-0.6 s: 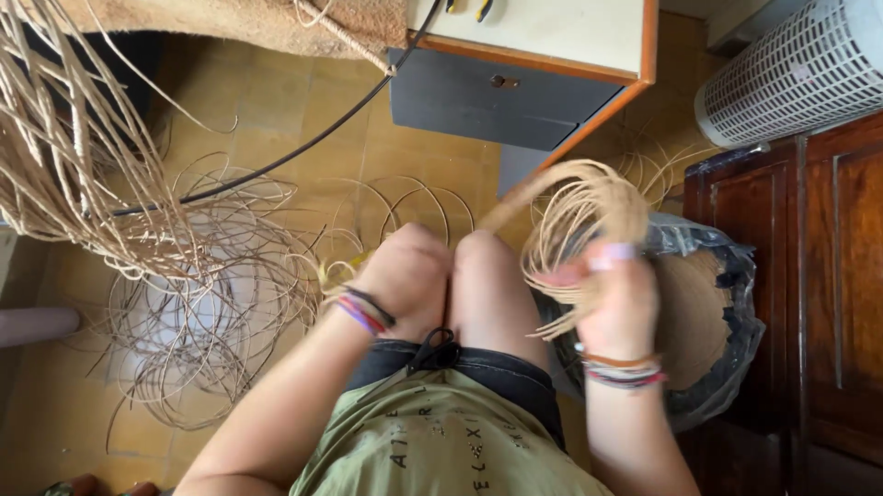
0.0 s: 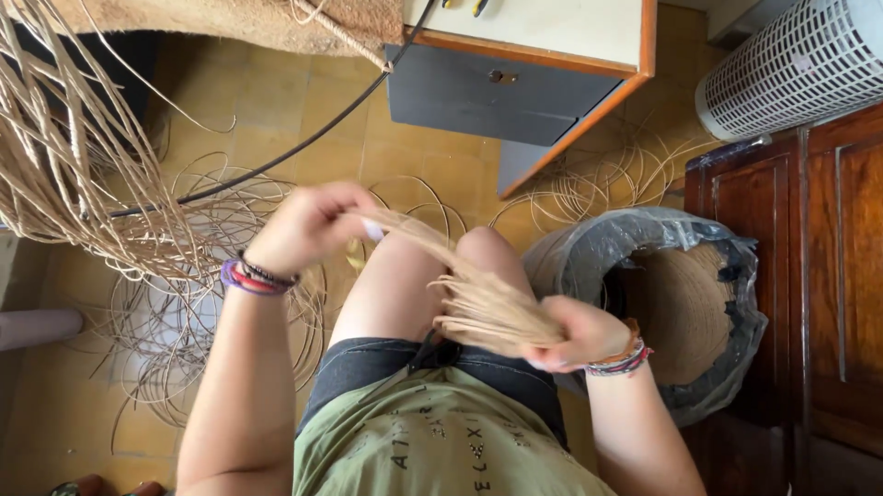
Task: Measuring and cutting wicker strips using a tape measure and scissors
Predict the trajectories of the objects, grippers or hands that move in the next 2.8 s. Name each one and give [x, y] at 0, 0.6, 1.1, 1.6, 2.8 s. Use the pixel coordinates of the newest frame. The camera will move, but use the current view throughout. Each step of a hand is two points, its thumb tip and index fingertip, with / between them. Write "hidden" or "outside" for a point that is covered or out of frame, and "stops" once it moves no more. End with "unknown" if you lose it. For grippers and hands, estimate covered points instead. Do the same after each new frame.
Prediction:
bundle of wicker strips: [486, 303] [531, 237] [519, 207] [479, 268] [570, 211]
left hand: [374, 229]/[383, 226] [457, 331]/[449, 312] [439, 271]/[439, 255] [427, 279]/[444, 259] [430, 252]/[424, 245]
right hand: [535, 363]/[548, 364] [471, 289]/[501, 299] [616, 250]/[600, 237] [516, 283]/[497, 297] [652, 279]/[642, 272]

